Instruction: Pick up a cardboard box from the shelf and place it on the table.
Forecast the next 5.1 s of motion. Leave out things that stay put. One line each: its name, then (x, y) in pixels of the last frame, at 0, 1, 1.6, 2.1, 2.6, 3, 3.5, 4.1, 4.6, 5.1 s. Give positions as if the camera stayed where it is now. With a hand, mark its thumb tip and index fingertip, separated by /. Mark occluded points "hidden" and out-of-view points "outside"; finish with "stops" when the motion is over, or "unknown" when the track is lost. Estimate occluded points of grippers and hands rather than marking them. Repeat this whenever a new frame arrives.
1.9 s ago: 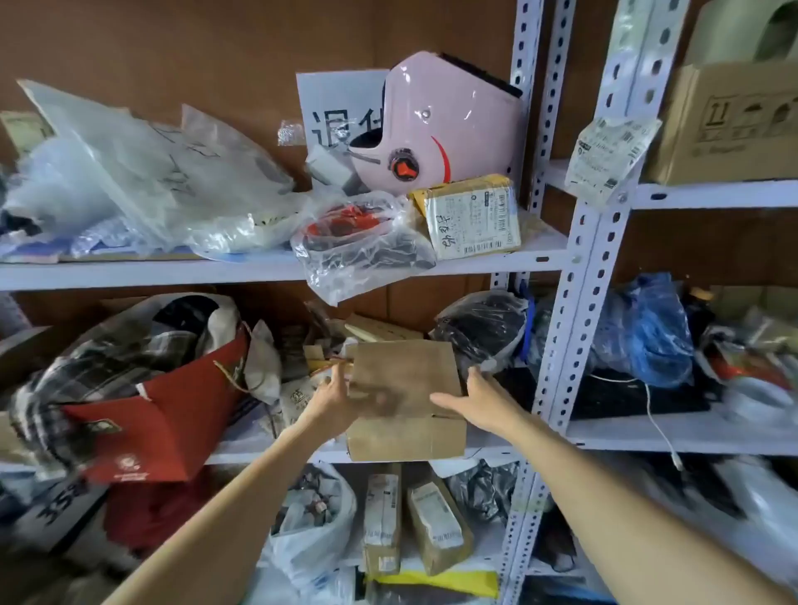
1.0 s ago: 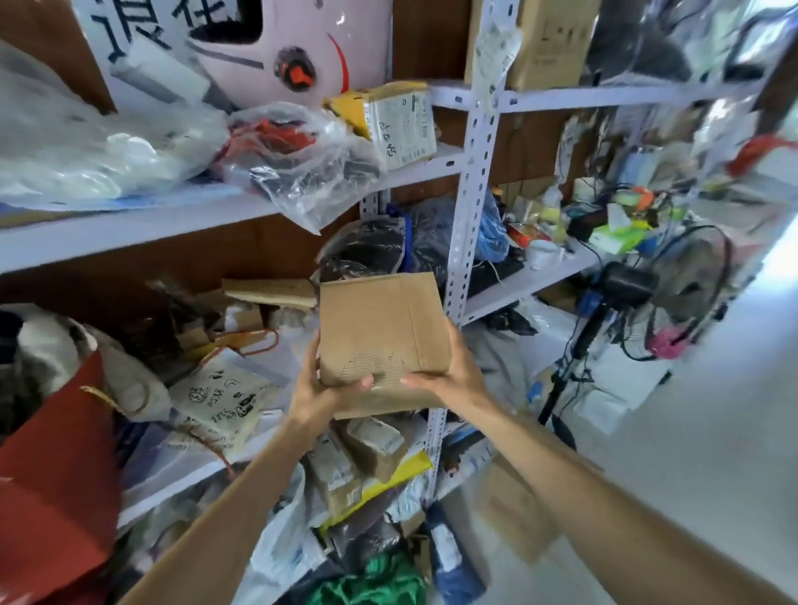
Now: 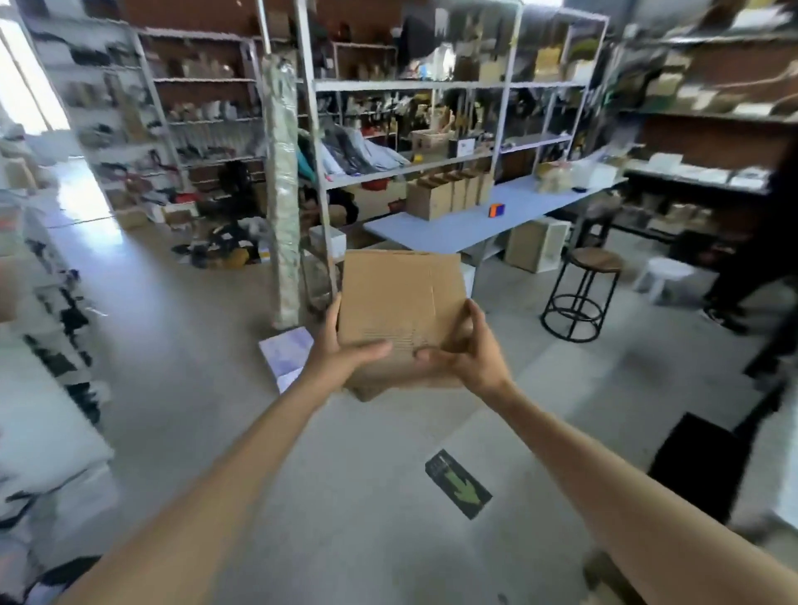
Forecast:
brown cardboard box: (403, 319) (600, 250) (660, 228) (658, 201) (635, 185) (598, 183) (559, 178) (518, 183) (487, 187) (474, 192)
left hand: (395, 345)/(343, 294) (584, 261)/(563, 232) (647, 236)/(625, 218) (649, 205)/(630, 194) (632, 189)/(605, 183) (597, 188)/(575, 183) (560, 184)/(540, 181) (522, 187)/(504, 186) (491, 190)/(474, 189) (478, 197)/(461, 196)
right hand: (414, 356)/(463, 300) (602, 267)/(654, 250) (666, 235)/(701, 224) (667, 205)/(691, 198) (645, 188)/(655, 177) (607, 187)/(608, 177) (570, 178)/(563, 171) (528, 185)/(520, 179) (498, 189)/(492, 184) (484, 193)/(479, 189)

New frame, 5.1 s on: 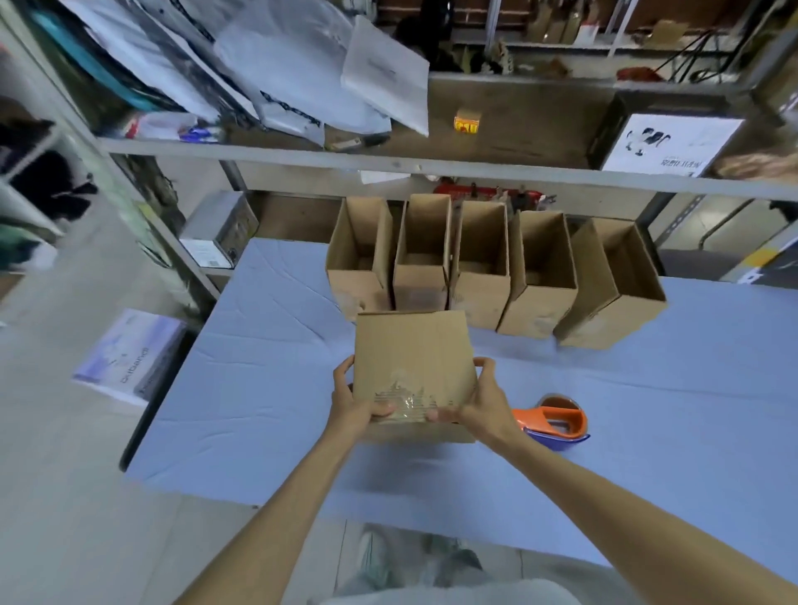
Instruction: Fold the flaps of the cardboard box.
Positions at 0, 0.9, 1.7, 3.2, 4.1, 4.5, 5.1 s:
brown cardboard box: (414, 375) (414, 380) (404, 377) (426, 358) (425, 358) (423, 363) (423, 365)
left hand: (395, 409)/(362, 358) (395, 399)/(375, 344) (392, 372)/(361, 329) (380, 355)/(372, 337) (390, 367)/(390, 353) (385, 370)/(372, 324) (389, 354)/(372, 353)
right hand: (429, 414)/(465, 366) (425, 428)/(462, 384) (448, 375)/(472, 365) (473, 368)/(484, 367) (464, 373)/(465, 360) (463, 373)/(489, 346) (462, 370)/(476, 361)

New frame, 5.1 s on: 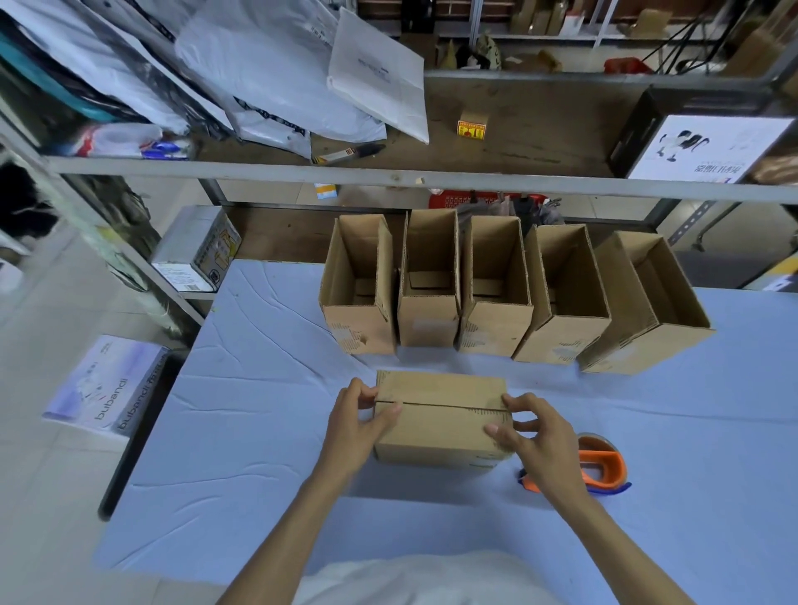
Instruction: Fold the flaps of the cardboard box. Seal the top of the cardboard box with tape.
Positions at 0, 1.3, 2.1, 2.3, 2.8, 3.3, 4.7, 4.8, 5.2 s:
brown cardboard box: (441, 419) (442, 421) (440, 423) (440, 423) (440, 423) (452, 445) stops
orange and blue tape dispenser: (587, 468) (587, 468) (571, 473) (575, 471) (543, 397) (440, 391) (446, 390) (444, 390) (438, 389)
left hand: (400, 407)/(379, 406) (397, 404)/(382, 389) (396, 405)/(382, 398) (397, 406)/(380, 398) (396, 406)/(383, 400) (408, 400)/(405, 399) (408, 376)/(415, 379) (406, 374)/(414, 380) (400, 383)/(403, 384)
right hand: (487, 424)/(503, 411) (494, 406)/(500, 406) (589, 504)/(584, 468) (600, 545)/(591, 504) (548, 389)/(556, 389) (445, 424)/(452, 377) (441, 424)/(456, 377) (438, 426)/(453, 375) (433, 423)/(445, 369)

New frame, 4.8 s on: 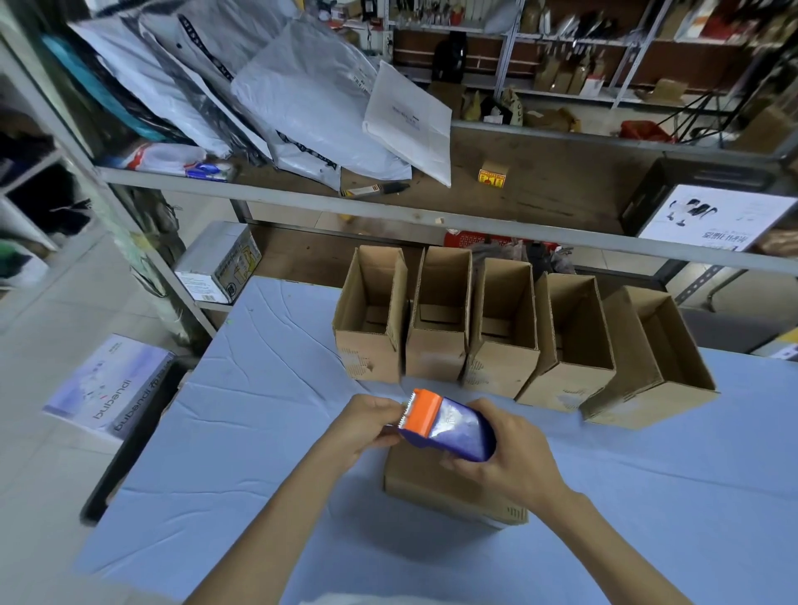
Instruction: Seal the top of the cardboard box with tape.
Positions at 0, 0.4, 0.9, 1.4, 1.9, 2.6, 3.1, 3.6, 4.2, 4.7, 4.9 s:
orange and blue tape dispenser: (448, 425) (441, 424) (450, 434) (449, 429) (455, 438) (464, 447) (460, 440) (461, 442) (458, 441) (459, 436) (459, 434)
left hand: (411, 405)/(418, 412) (403, 414)/(407, 415) (396, 415)/(398, 421) (393, 413)/(397, 417) (387, 423)/(392, 432) (366, 423)/(363, 430) (371, 425)/(368, 426) (367, 425)/(366, 425) (382, 441)/(379, 441) (394, 441)/(385, 432) (391, 433)/(356, 409)
right hand: (438, 461)/(457, 411) (433, 457)/(449, 405) (451, 470)/(461, 420) (456, 460)/(460, 409) (468, 471)/(468, 425) (463, 480)/(473, 424) (455, 473)/(470, 419) (456, 473)/(472, 419) (455, 470)/(468, 416) (455, 465)/(469, 412) (453, 464)/(470, 415)

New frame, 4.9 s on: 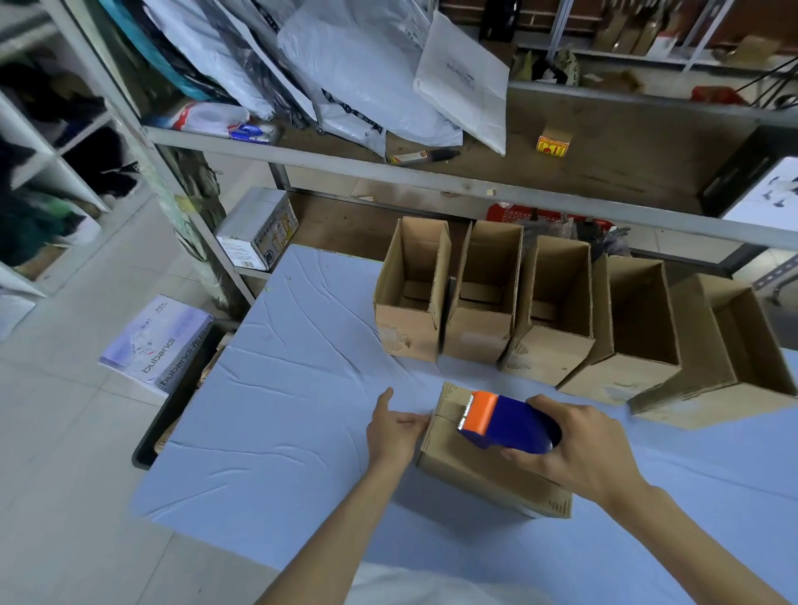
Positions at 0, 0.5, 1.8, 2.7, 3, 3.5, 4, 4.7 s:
brown cardboard box: (491, 459) (494, 459) (501, 465) (511, 468) (456, 443) (443, 436) (456, 436) (464, 439)
orange and blue tape dispenser: (509, 423) (509, 424) (506, 429) (540, 444) (477, 419) (472, 413) (515, 432) (543, 449)
left hand: (428, 412)/(393, 385) (429, 417)/(437, 405) (440, 408)/(433, 388) (446, 410)/(449, 393) (393, 396)/(399, 380) (417, 407)/(423, 398) (419, 409)/(435, 397) (431, 409)/(436, 397)
right hand: (499, 452)/(516, 402) (499, 452)/(515, 400) (497, 451)/(503, 382) (532, 455)/(528, 389) (470, 427)/(464, 367) (469, 425)/(457, 366) (516, 448)/(504, 382) (545, 468)/(538, 401)

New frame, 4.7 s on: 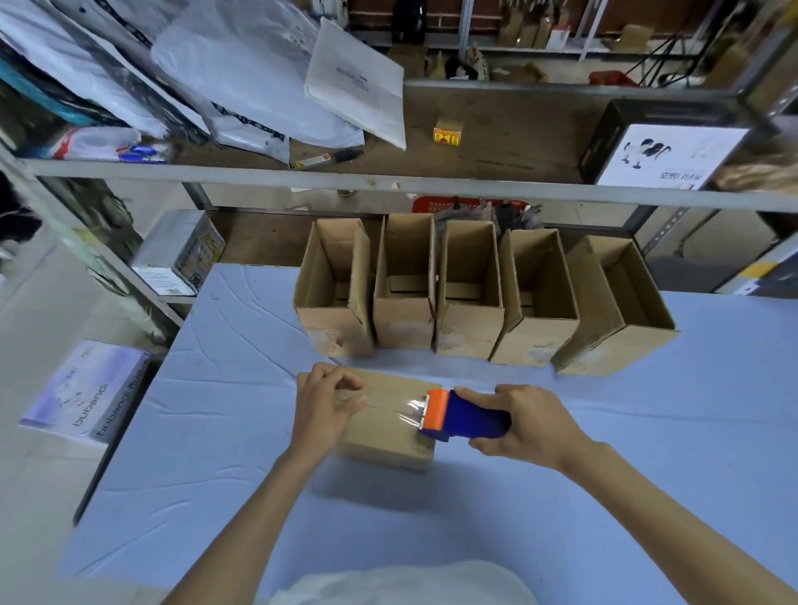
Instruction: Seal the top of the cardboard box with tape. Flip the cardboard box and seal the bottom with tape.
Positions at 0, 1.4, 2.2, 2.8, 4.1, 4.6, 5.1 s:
brown cardboard box: (380, 419) (353, 406) (354, 398) (350, 401) (361, 452) (360, 461) (361, 471)
orange and blue tape dispenser: (465, 415) (460, 425) (483, 425) (482, 432) (480, 422) (479, 431) (470, 421)
left hand: (363, 401)/(364, 387) (393, 406)/(402, 392) (422, 408)/(410, 363) (427, 414)/(409, 392) (417, 449)/(376, 375) (403, 433)/(353, 364) (404, 438)/(376, 393)
right hand: (469, 433)/(456, 373) (464, 433)/(447, 382) (482, 479)/(483, 417) (480, 480)/(484, 419) (477, 455)/(499, 388) (478, 476)/(492, 417) (480, 463)/(479, 400)

